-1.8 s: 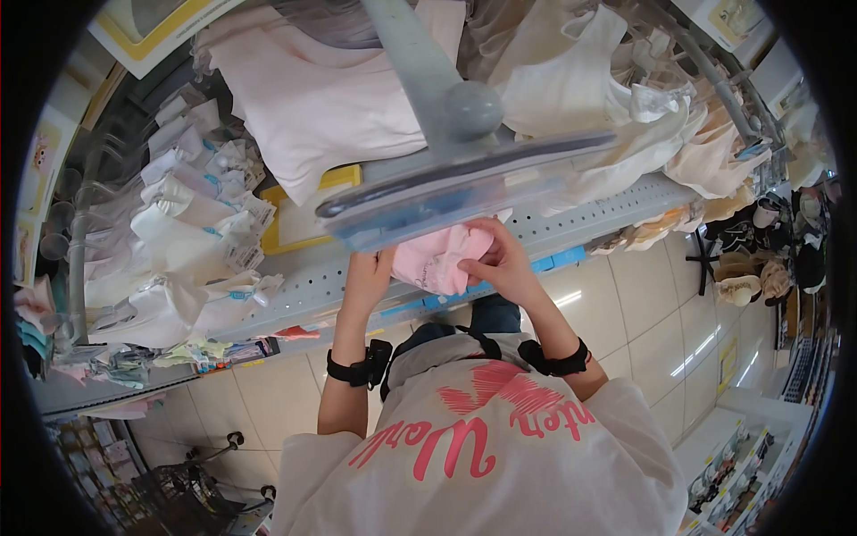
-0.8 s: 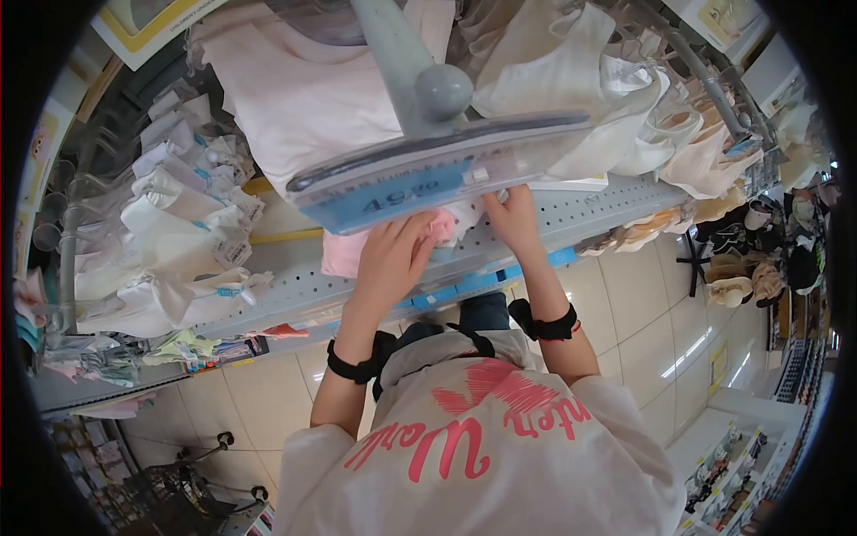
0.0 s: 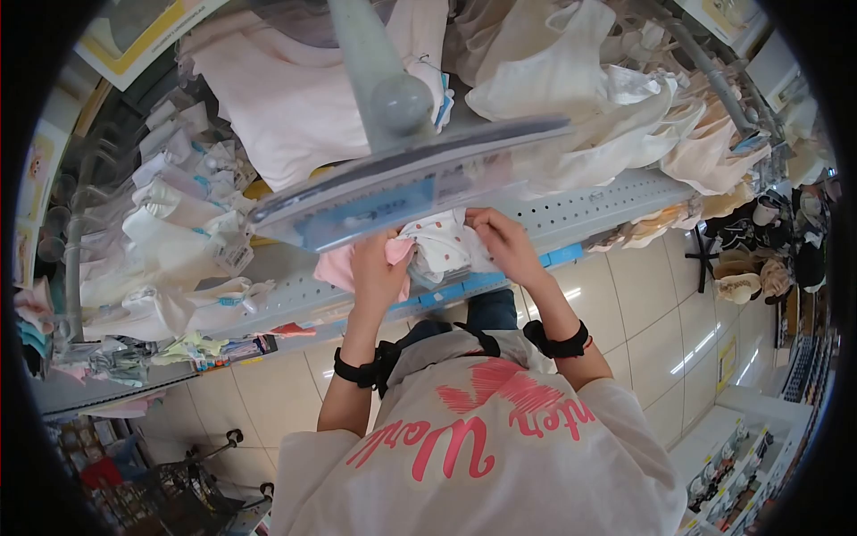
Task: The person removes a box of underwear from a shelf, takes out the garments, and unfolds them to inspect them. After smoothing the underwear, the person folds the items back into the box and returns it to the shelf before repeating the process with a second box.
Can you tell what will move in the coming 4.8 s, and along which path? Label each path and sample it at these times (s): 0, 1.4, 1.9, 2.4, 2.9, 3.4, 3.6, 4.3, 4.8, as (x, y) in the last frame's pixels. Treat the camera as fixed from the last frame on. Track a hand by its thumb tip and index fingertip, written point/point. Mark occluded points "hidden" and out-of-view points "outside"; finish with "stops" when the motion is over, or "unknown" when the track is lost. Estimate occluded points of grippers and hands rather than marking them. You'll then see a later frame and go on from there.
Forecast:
pink underwear: (351, 265) (346, 264) (351, 258) (343, 260) (352, 253) (344, 264) (339, 263) (343, 284) (394, 322)
white strawberry-print underwear with blue waistband: (445, 247) (442, 235) (436, 248) (443, 247) (445, 245) (439, 249) (439, 249) (431, 275) (475, 342)
white cardboard insert: hidden hidden hidden hidden hidden (511, 226) (521, 204) (470, 166) (470, 166)
left hand: (408, 250)/(399, 239) (395, 223)/(389, 216) (409, 229)/(401, 223) (406, 224)/(399, 223) (419, 246)/(409, 226) (395, 252)/(391, 238) (376, 264)/(374, 246) (315, 283)/(300, 286) (350, 313)/(345, 316)
right hand: (478, 234)/(476, 227) (480, 240)/(479, 227) (456, 173)/(449, 171) (484, 257)/(463, 231) (472, 255)/(464, 201) (535, 203)/(540, 212) (545, 193)/(543, 197) (438, 263)/(416, 245) (515, 332)/(496, 300)

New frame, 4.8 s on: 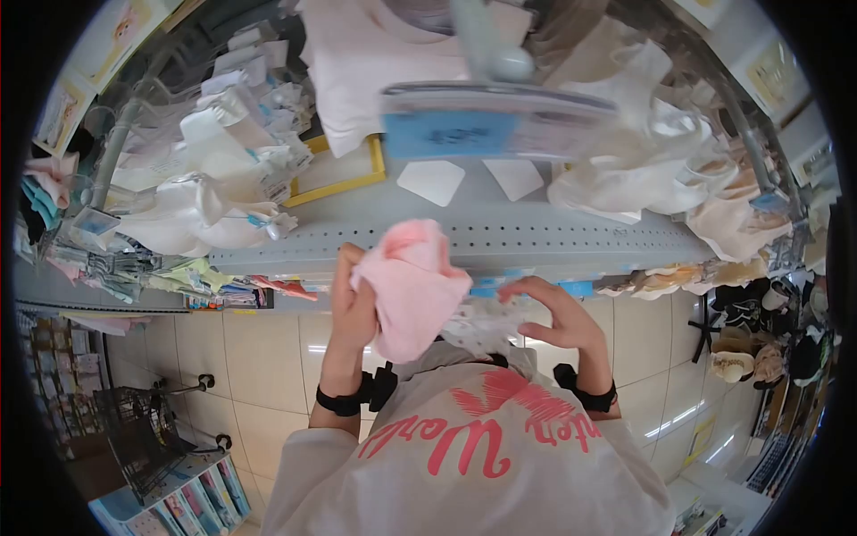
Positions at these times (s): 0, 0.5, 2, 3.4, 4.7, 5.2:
pink underwear: (412, 287) (594, 302) (607, 380) (585, 404) (583, 470) (596, 464)
white strawberry-print underwear with blue waistband: (482, 326) (519, 347) (661, 392) (683, 330) (618, 446) (624, 443)
left hand: (373, 266)/(367, 269) (539, 372)/(553, 308) (599, 392)/(595, 376) (549, 467)/(519, 443) (598, 467)/(608, 449) (605, 462)/(623, 442)
right hand: (519, 330)/(509, 296) (616, 293)/(596, 261) (670, 382)/(671, 368) (757, 295)/(747, 277) (612, 442)/(591, 435) (627, 433)/(609, 430)

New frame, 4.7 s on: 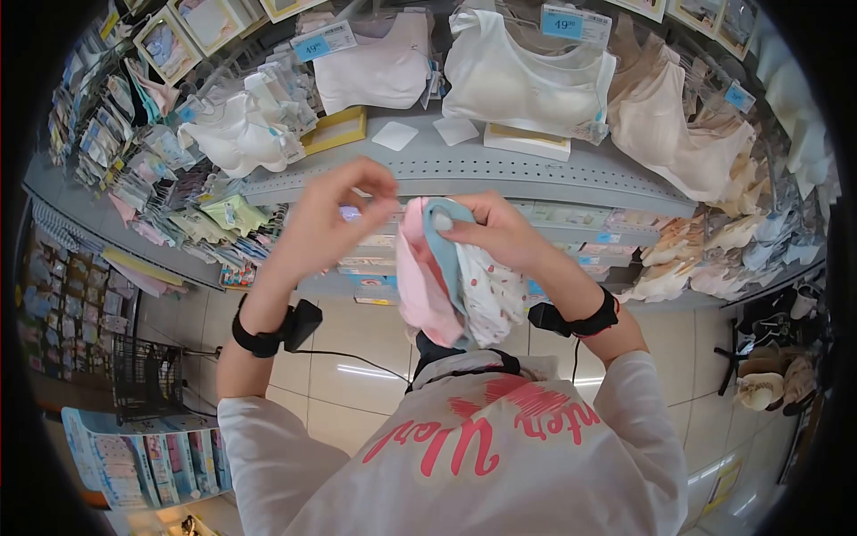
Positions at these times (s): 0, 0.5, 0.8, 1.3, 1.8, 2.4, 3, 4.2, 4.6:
pink underwear: (420, 279) (422, 256) (419, 294) (433, 181) (420, 201) (519, 220) hidden (503, 270) (570, 290)
white strawberry-print underwear with blue waistband: (479, 279) (494, 284) (488, 296) (479, 270) (495, 252) (438, 233) (448, 222) (517, 311) (576, 321)
left hand: (387, 208)/(393, 187) (406, 220)/(427, 204) (420, 234)/(448, 213) (402, 203)/(422, 193) (395, 188)/(410, 174) (400, 163)/(420, 176) (406, 142)/(443, 135) (449, 314)/(445, 308) (571, 292)/(583, 267)
right hand: (439, 232)/(416, 222) (468, 239)/(446, 233) (459, 257)/(450, 262) (454, 232)/(441, 219) (463, 206)/(448, 195) (514, 217)/(521, 215) (489, 187)/(461, 169) (585, 261)/(575, 254) (628, 288)/(617, 277)

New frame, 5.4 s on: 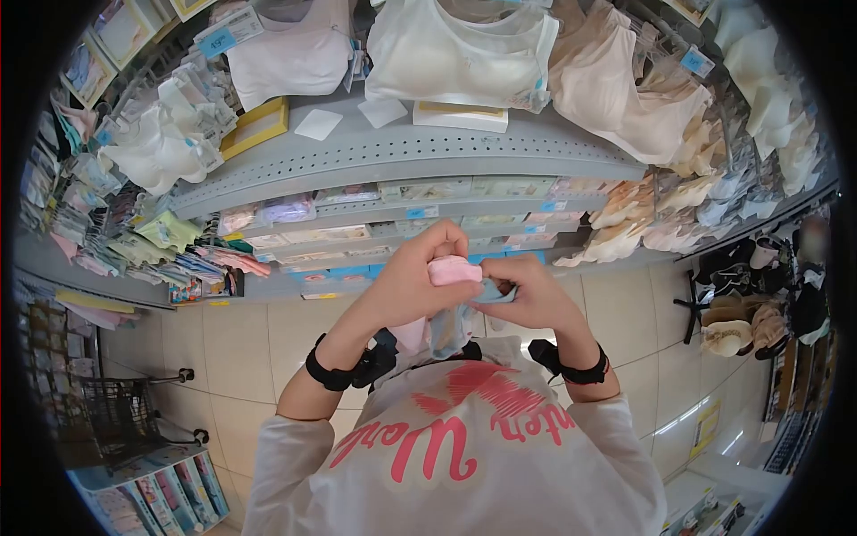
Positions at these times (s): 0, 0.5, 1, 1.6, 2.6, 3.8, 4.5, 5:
pink underwear: (439, 284) (446, 254) (430, 285) (443, 277) (391, 304) (407, 293) (356, 326) (218, 143)
white strawberry-print underwear with blue waistband: (463, 316) (464, 305) (457, 314) (432, 319) (332, 257) (351, 333) (337, 280) (280, 131)
left hand: (467, 281)/(462, 266) (423, 265)/(422, 250) (408, 277)/(423, 282) (433, 305)/(430, 284) (402, 254)/(401, 265) (335, 265)/(331, 272) (322, 321)/(310, 319) (177, 145)/(177, 159)
right hand: (479, 307)/(475, 280) (486, 286)/(487, 267) (487, 284)/(479, 271) (470, 275)/(462, 231) (407, 240)/(387, 244) (508, 245)/(468, 241) (388, 299)/(404, 278) (257, 70)/(259, 83)

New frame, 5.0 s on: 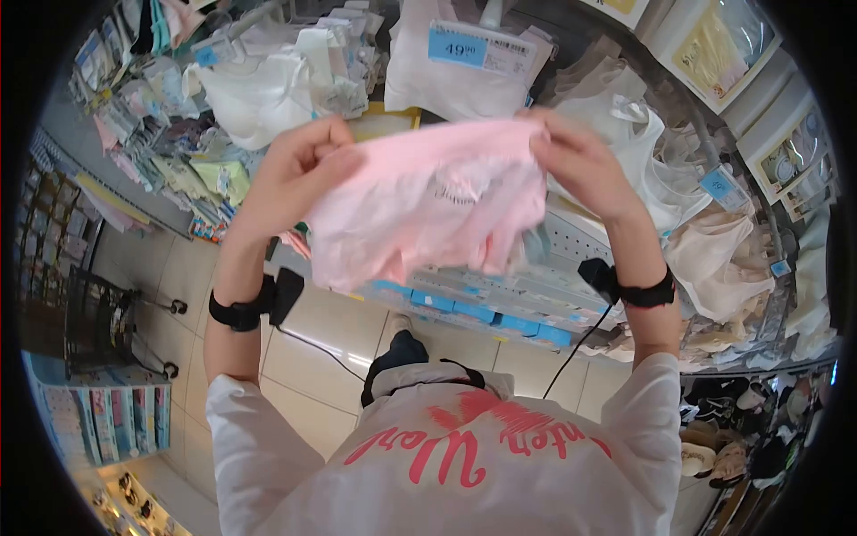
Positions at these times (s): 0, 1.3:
white strawberry-print underwear with blue waistband: (528, 247) (443, 135)
left hand: (356, 158)/(342, 170) (390, 164)/(383, 156)
right hand: (524, 147)/(506, 153) (469, 182)/(472, 184)

